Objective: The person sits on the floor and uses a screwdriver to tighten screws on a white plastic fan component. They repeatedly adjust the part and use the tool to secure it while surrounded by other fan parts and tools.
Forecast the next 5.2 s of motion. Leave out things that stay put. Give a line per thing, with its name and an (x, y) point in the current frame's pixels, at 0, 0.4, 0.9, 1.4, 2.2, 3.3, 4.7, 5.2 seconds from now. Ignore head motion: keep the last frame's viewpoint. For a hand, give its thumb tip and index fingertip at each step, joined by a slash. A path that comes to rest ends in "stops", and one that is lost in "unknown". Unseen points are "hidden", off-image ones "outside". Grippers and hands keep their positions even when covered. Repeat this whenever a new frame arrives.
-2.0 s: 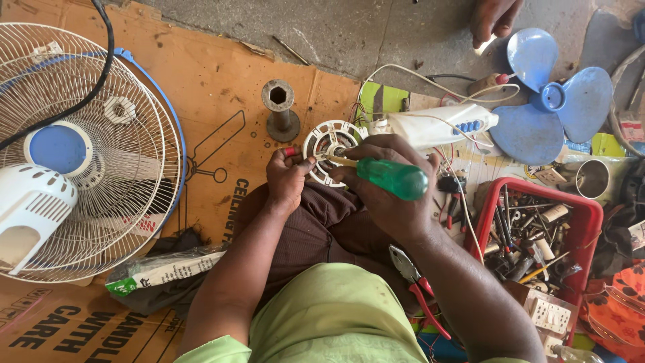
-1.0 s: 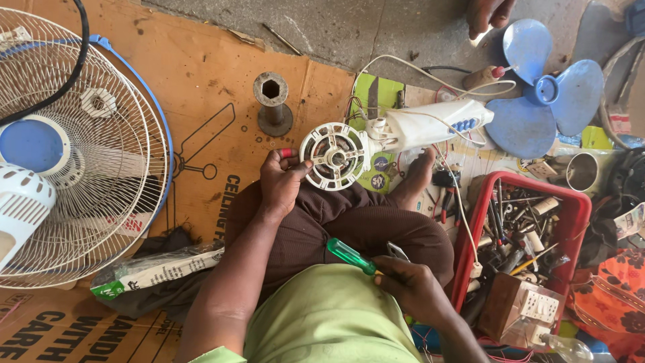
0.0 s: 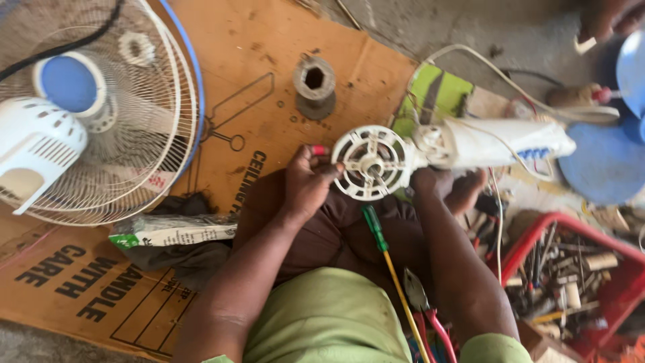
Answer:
white fan motor with stand column: (421, 149) (427, 150) (420, 154) (420, 149) (414, 145) (383, 159) (378, 171) (376, 177)
small yellow screwdriver: hidden hidden (456, 202) (420, 195) (369, 196) (351, 201) (359, 198) (355, 208)
left hand: (341, 164)/(330, 151) (346, 165)/(335, 152) (338, 165)/(328, 151) (336, 159)/(327, 147) (334, 153)/(324, 143) (312, 167)/(304, 156) (310, 179)/(301, 168) (308, 188)/(296, 177)
right hand: (422, 163)/(430, 162) (418, 197)/(420, 174) (462, 205)/(499, 180) (415, 202)/(449, 184) (377, 206)/(373, 207) (355, 216)/(368, 221) (353, 207)/(355, 226) (349, 220)/(352, 234)

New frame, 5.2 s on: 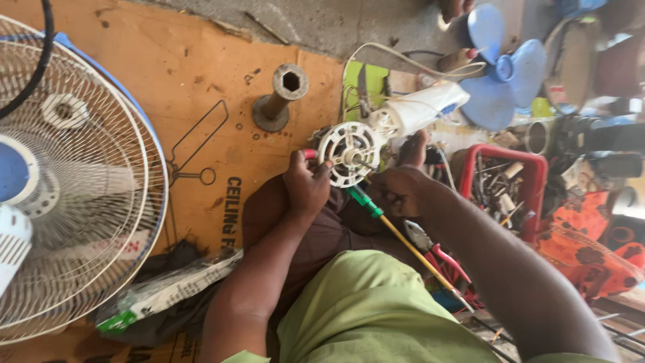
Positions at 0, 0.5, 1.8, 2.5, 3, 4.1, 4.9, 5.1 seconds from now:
white fan motor with stand column: (381, 129) (383, 130) (394, 135) (396, 138) (397, 139) (399, 136) stops
left hand: (329, 160)/(316, 156) (332, 161)/(318, 158) (341, 170)/(327, 158) (346, 173)/(331, 159) (344, 175)/(329, 161) (374, 156)/(324, 131) (378, 156)/(333, 135) (379, 159)/(328, 136)
right hand: (364, 179)/(371, 188) (373, 183)/(373, 190) (374, 197)/(372, 197) (381, 197)/(381, 193) (384, 205)/(376, 195) (384, 207)/(379, 196) (388, 198)/(384, 199) (387, 209)/(386, 207)

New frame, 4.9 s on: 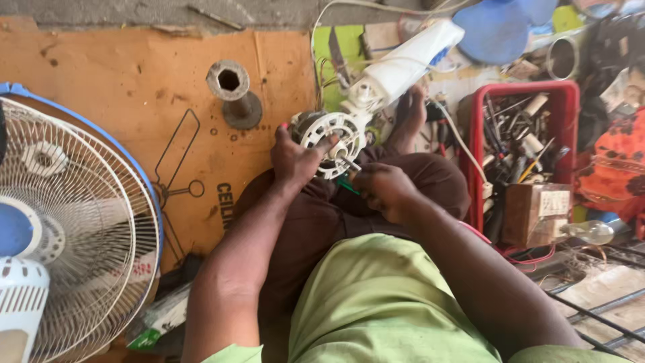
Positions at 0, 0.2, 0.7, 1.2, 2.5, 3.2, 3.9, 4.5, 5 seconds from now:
white fan motor with stand column: (361, 109) (361, 109) (365, 110) (366, 110) (369, 112) (373, 108) stops
small yellow screwdriver: hidden hidden hidden hidden hidden (384, 163) (366, 159) (373, 154) (373, 154)
left hand: (333, 137)/(290, 122) (337, 139)/(285, 125) (338, 141)/(288, 126) (341, 139)/(286, 125) (342, 140)/(294, 127) (343, 145)/(290, 127) (343, 145)/(293, 127) (342, 148)/(296, 126) (336, 158)/(295, 126)
right hand: (362, 174)/(358, 176) (360, 187)/(360, 184) (363, 184)/(364, 182) (364, 186)/(367, 186) (362, 182)/(364, 185) (383, 167)/(384, 155) (380, 161)/(378, 160) (368, 146)/(368, 165) (372, 149)/(368, 154)

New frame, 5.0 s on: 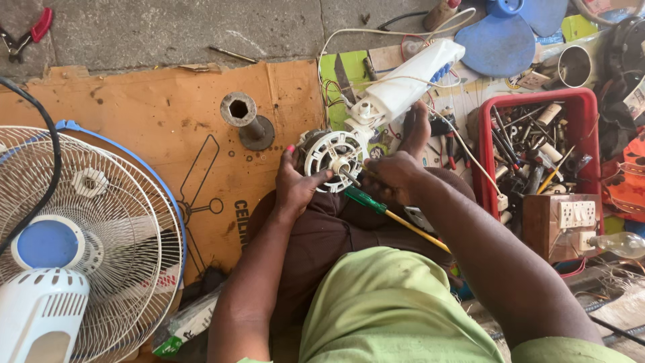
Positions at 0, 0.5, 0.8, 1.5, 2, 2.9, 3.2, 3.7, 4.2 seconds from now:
left hand: (329, 173)/(293, 145) (333, 171)/(297, 143) (332, 173)/(295, 144) (337, 180)/(295, 141) (340, 175)/(301, 137) (337, 179)/(298, 138) (344, 176)/(305, 135) (338, 176)/(302, 138) (337, 176)/(301, 139)
right hand: (362, 164)/(360, 168) (371, 169)/(370, 168) (363, 163)/(361, 173) (371, 166)/(370, 171) (369, 169)/(364, 168) (367, 180)/(369, 175) (364, 167)/(364, 174) (369, 176)/(368, 175) (368, 170)/(366, 161)

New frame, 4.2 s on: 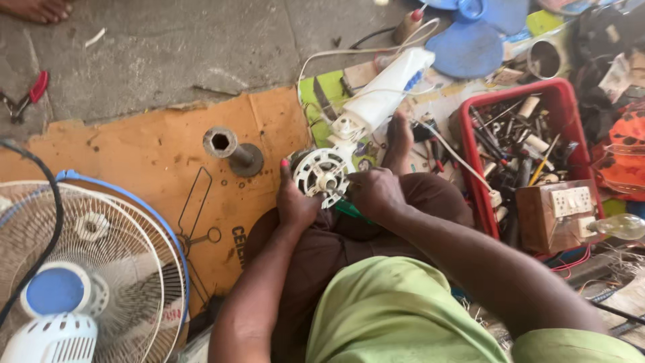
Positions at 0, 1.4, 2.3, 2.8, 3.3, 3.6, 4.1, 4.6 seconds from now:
white fan motor with stand column: (345, 141) (351, 140) (352, 138) (352, 136) (352, 137) (351, 137) (353, 136) (363, 131)
left hand: (323, 190)/(284, 159) (333, 195)/(295, 159) (326, 194)/(292, 171) (326, 192)/(301, 172) (325, 193)/(301, 170) (325, 194)/(300, 170) (324, 200)/(283, 179) (334, 195)/(295, 173)
right hand: (348, 180)/(344, 172) (355, 179)/(359, 183) (351, 215)/(349, 202) (349, 205)/(350, 207) (346, 206)/(353, 206) (350, 209)/(351, 206) (357, 215)/(356, 211) (366, 205)/(360, 202)

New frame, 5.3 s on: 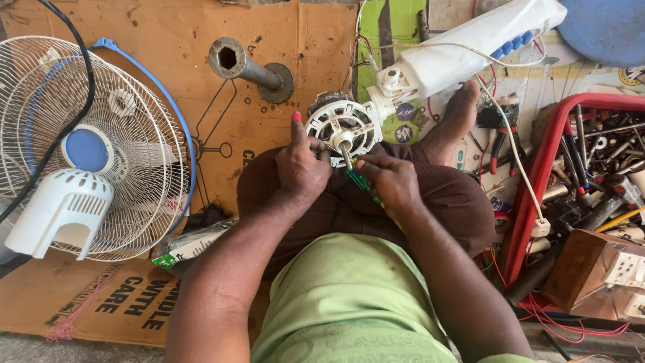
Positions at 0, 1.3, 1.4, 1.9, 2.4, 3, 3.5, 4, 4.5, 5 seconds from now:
white fan motor with stand column: (385, 95) (390, 96) (390, 92) (392, 87) (391, 89) (389, 88) (371, 81) (395, 84) (387, 75) (386, 68)
small yellow screwdriver: (355, 162) (358, 159) (359, 159) (359, 150) (365, 149) (354, 120) (381, 61) (388, 104) (399, 98) (394, 92)
left hand: (322, 149)/(295, 112) (328, 144)/(308, 103) (328, 144)/(309, 99) (323, 142)/(315, 98) (334, 146)/(315, 97) (335, 152)/(301, 97) (333, 105)/(288, 51) (332, 112)/(309, 86) (321, 77)/(300, 60) (317, 68)/(296, 53)
right hand: (360, 164)/(359, 159) (367, 161)/(363, 163) (369, 162)/(364, 162) (369, 148)/(367, 151) (377, 148)/(376, 149) (351, 144)/(345, 133) (368, 88)/(367, 86) (370, 127)/(371, 120) (377, 116)/(377, 110) (371, 108)/(370, 101)

